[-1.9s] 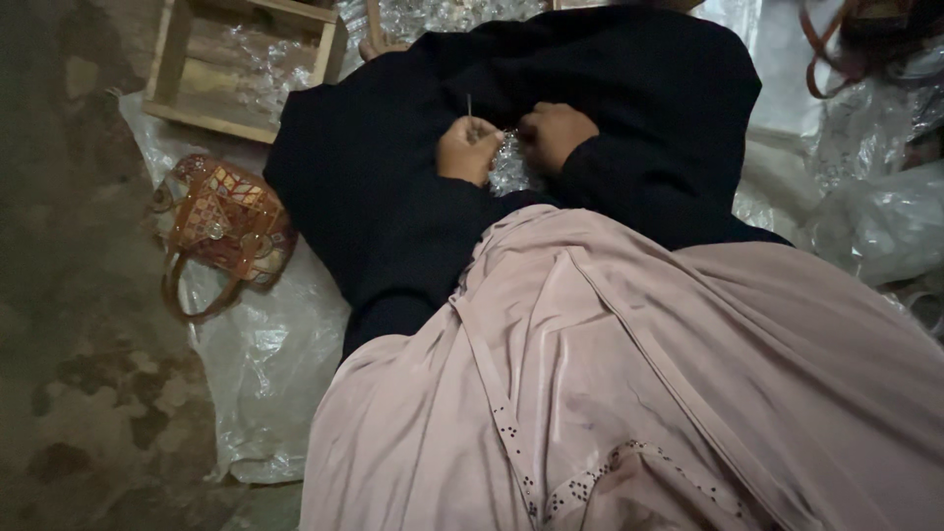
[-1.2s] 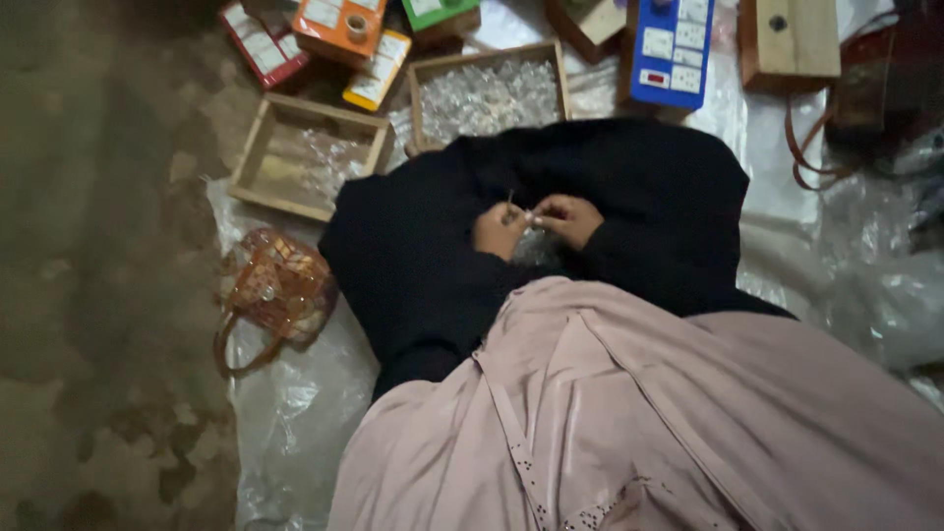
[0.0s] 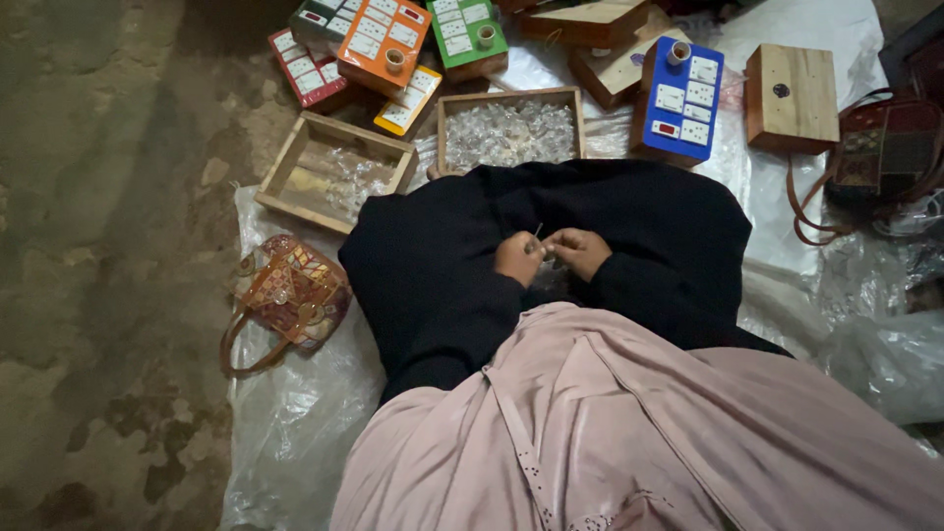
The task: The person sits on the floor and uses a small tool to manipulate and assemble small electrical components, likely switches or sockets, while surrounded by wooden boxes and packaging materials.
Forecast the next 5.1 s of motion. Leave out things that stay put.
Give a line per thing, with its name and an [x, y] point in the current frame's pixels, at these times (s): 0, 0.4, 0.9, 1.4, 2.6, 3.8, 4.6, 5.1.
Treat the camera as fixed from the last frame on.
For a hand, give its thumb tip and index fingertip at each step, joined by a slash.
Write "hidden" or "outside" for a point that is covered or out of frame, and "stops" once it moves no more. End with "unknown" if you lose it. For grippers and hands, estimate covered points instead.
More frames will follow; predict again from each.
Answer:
thin metal screwdriver: [535, 235] hidden hidden hidden [533, 226] [510, 218] [526, 232] [526, 228]
left hand: [547, 247]/[539, 245] [547, 249]/[539, 249] [542, 254]/[542, 252] [535, 250]/[533, 247] [533, 238]/[530, 237] [524, 237]/[525, 234] [541, 252]/[536, 249] [535, 246]/[532, 243]

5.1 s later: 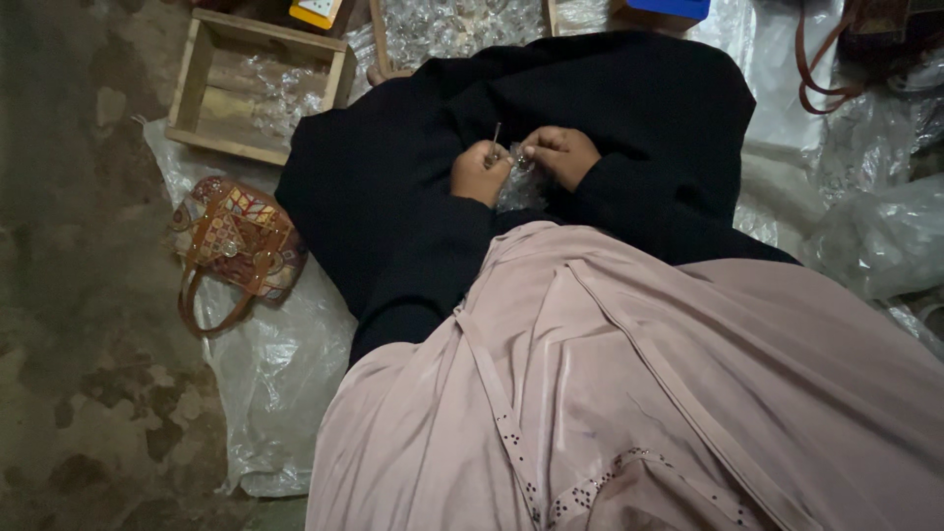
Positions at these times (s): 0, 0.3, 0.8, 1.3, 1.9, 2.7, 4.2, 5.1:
thin metal screwdriver: [496, 137] [497, 142] [509, 143] [507, 136] [522, 155] hidden [518, 152] [503, 137]
left hand: [508, 157]/[505, 155] [515, 159]/[507, 156] [519, 159]/[513, 156] [519, 160]/[510, 159] [517, 166]/[518, 163] [519, 173]/[517, 170] [510, 157]/[509, 159] [519, 160]/[512, 155]
right hand: [528, 150]/[522, 151] [527, 155]/[526, 155] [523, 148]/[522, 155] [521, 163]/[521, 165] [539, 138]/[535, 140] [536, 166]/[526, 158] [534, 177]/[527, 178] [532, 159]/[530, 157]

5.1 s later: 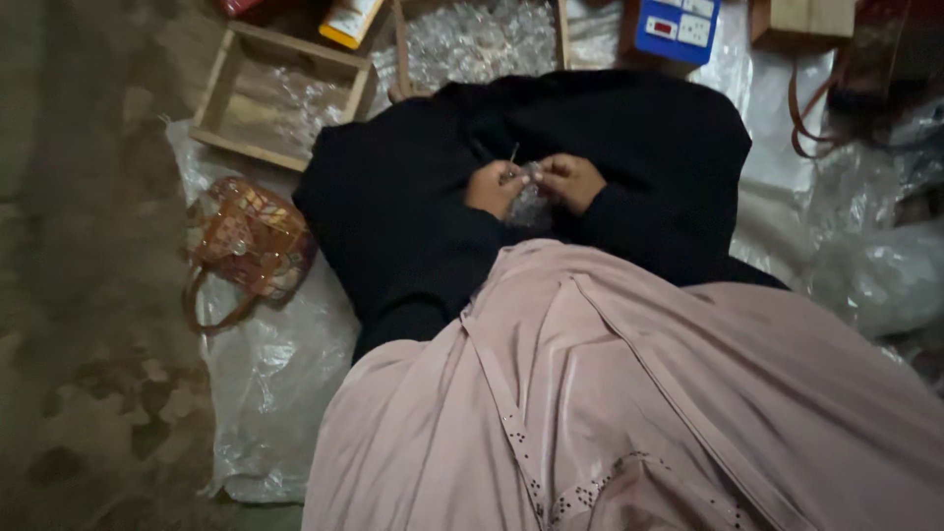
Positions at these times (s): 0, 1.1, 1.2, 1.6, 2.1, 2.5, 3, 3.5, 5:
thin metal screwdriver: [512, 156] [516, 163] [503, 157] [486, 150] [500, 152] [514, 156] [508, 155] [486, 151] [517, 181]

